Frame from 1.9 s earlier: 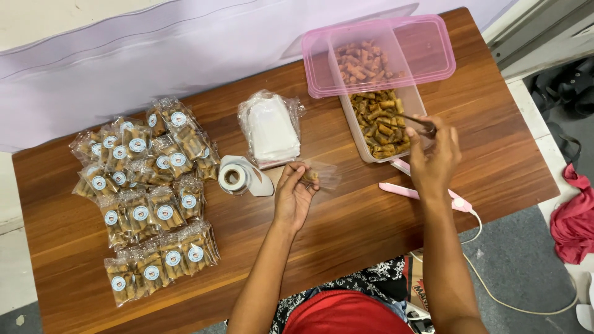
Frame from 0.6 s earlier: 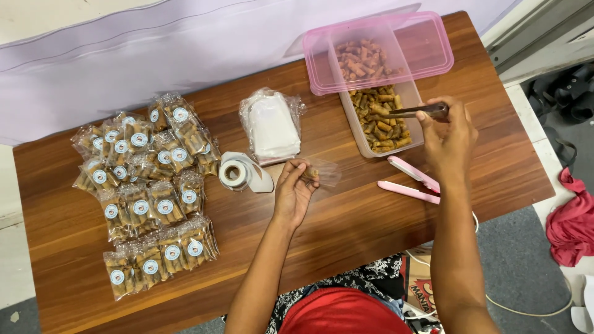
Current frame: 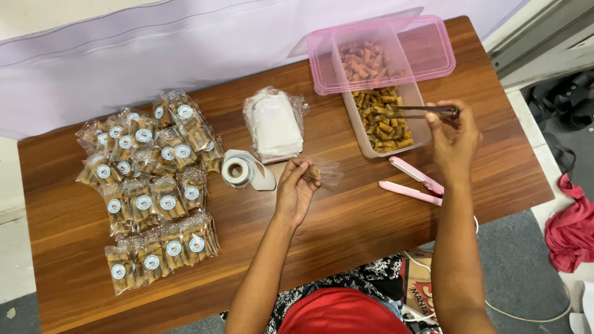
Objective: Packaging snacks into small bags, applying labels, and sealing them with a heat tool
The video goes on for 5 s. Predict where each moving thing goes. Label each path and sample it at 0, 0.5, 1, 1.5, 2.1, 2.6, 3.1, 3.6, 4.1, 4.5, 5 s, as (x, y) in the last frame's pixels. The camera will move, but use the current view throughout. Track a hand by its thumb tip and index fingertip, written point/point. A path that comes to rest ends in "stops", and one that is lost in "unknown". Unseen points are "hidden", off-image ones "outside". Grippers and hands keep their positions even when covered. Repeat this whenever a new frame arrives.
metal tongs: (427, 112) (416, 110) (422, 112) (437, 119) (400, 165) (383, 165) (364, 169) (354, 171) (365, 169) (361, 165) (354, 164)
small fried snack roll: hidden hidden hidden (389, 121) (347, 170) (333, 172) (317, 168) (311, 180) hidden hidden hidden
right hand: (431, 112)/(445, 102) (421, 111)/(432, 101) (428, 112)/(439, 103) (451, 117)/(462, 112) (417, 161)/(423, 152) (395, 164)/(403, 154) (379, 169)/(389, 159) (368, 175)/(379, 165) (378, 175)/(390, 165) (374, 169)/(384, 160) (367, 163)/(375, 151)

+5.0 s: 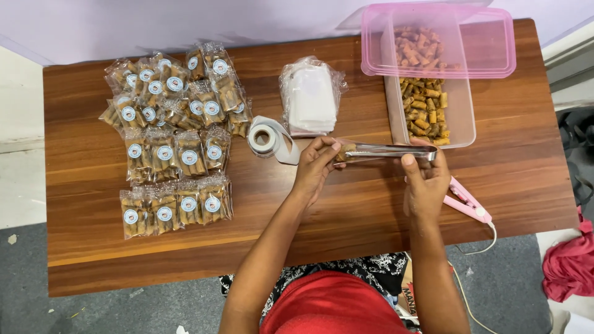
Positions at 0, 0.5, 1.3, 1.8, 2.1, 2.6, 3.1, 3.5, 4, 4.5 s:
metal tongs: (390, 151) (400, 158) (414, 158) (493, 107) (480, 90) (460, 84) (483, 113) (479, 115) (494, 138) (429, 161)
small fried snack roll: hidden hidden hidden hidden hidden hidden hidden hidden (440, 128) (376, 159)
right hand: (405, 152)/(415, 141) (414, 162)/(425, 153) (422, 167)/(442, 157) (487, 112)/(506, 106) (476, 95)/(493, 84) (457, 89)/(472, 80) (480, 117)/(496, 109) (480, 117)/(496, 112) (506, 140)/(519, 137) (440, 162)/(448, 160)

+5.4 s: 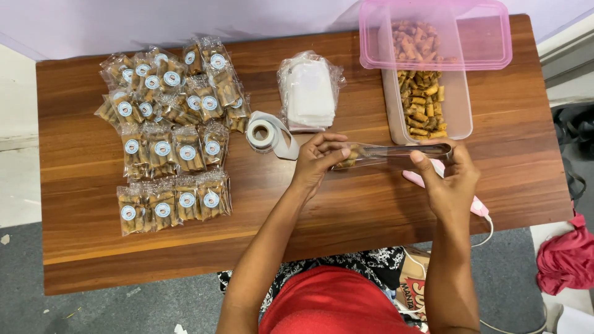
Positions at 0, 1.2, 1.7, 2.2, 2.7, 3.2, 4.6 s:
metal tongs: (405, 151) (410, 160) (410, 160) (408, 158) (399, 156) (397, 154) (484, 125)
small clear snack bag: (358, 155) (364, 159) (365, 155) (365, 150) (363, 151) (362, 150) (350, 137)
left hand: (349, 151)/(344, 136) (351, 150)/(354, 139) (347, 146)/(349, 137) (349, 151)/(351, 136) (345, 148)/(348, 135) (345, 149)/(347, 137) (342, 140)/(339, 128)
right hand: (406, 155)/(424, 144) (419, 166)/(433, 158) (419, 163)/(434, 156) (414, 162)/(431, 155) (409, 161)/(423, 153) (408, 161)/(422, 151) (463, 129)/(490, 121)

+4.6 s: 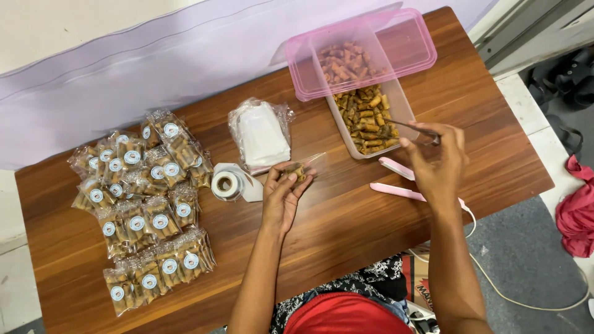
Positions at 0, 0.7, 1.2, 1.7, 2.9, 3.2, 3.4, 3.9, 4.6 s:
metal tongs: (415, 132) (409, 126) (381, 140) (375, 140) (363, 166) (365, 168) (362, 168) (348, 171) (353, 167)
small fried snack roll: hidden hidden hidden hidden (324, 155) (325, 156) (322, 160) (304, 177) (308, 177)
right hand: (398, 140)/(419, 128) (395, 130)/(412, 122) (379, 148)/(385, 134) (373, 146)/(376, 136) (371, 166)/(379, 162) (372, 169)/(381, 167) (367, 169)/(379, 164) (348, 169)/(366, 161) (352, 167)/(370, 159)

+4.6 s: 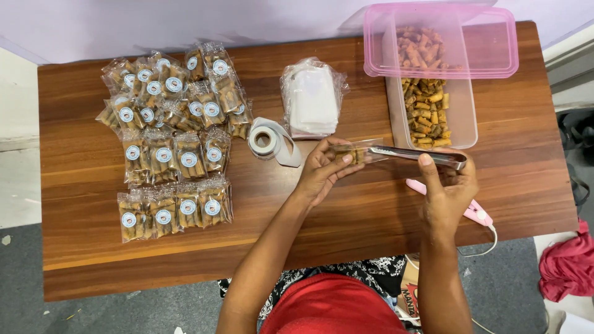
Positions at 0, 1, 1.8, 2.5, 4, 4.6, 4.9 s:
metal tongs: (418, 156) (493, 141) (472, 129) (474, 136) (456, 130) (488, 134) (466, 154)
small clear snack bag: (357, 153) (348, 144) stops
small fried snack roll: hidden hidden hidden hidden hidden (442, 119) (420, 137)
left hand: (352, 158)/(350, 142) (344, 154)/(342, 137) stops
right hand: (418, 156)/(438, 153) (492, 146)/(518, 146) (462, 140)/(481, 126) (452, 142)/(475, 127) (440, 130)/(456, 121) (489, 134)/(512, 134) (477, 158)/(485, 158)

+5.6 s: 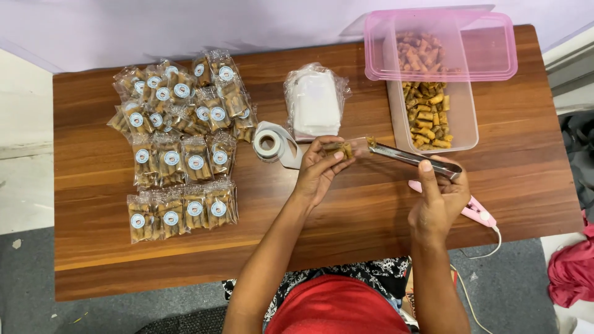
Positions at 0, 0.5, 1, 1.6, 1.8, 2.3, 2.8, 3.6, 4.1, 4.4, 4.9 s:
metal tongs: (416, 160) (407, 159) (426, 153) (473, 134) (479, 135) (460, 137) (451, 139) stops
small clear snack bag: (347, 148) (353, 154) (352, 150) (352, 148) (354, 149) (354, 150) (362, 151) (324, 202) (322, 184) (325, 175) (322, 177)
small fried snack roll: (371, 143) (357, 154) hidden hidden hidden hidden hidden hidden hidden hidden hidden
left hand: (342, 155)/(341, 140) (346, 155)/(347, 140) (336, 158)/(343, 141) (333, 146)/(341, 138) (335, 147)/(345, 136) (337, 148)/(345, 137) (343, 152)/(349, 139) (319, 190)/(319, 186) (315, 171)/(316, 167) (323, 158)/(319, 151) (320, 164)/(319, 161)
right hand: (425, 161)/(439, 159) (409, 160)/(431, 156) (431, 153)/(449, 149) (487, 138)/(508, 142) (492, 138)/(516, 145) (458, 138)/(489, 131) (374, 168)/(387, 150) (339, 185)/(340, 181) (331, 168)/(335, 162) (333, 156)/(336, 152) (327, 159)/(328, 150)

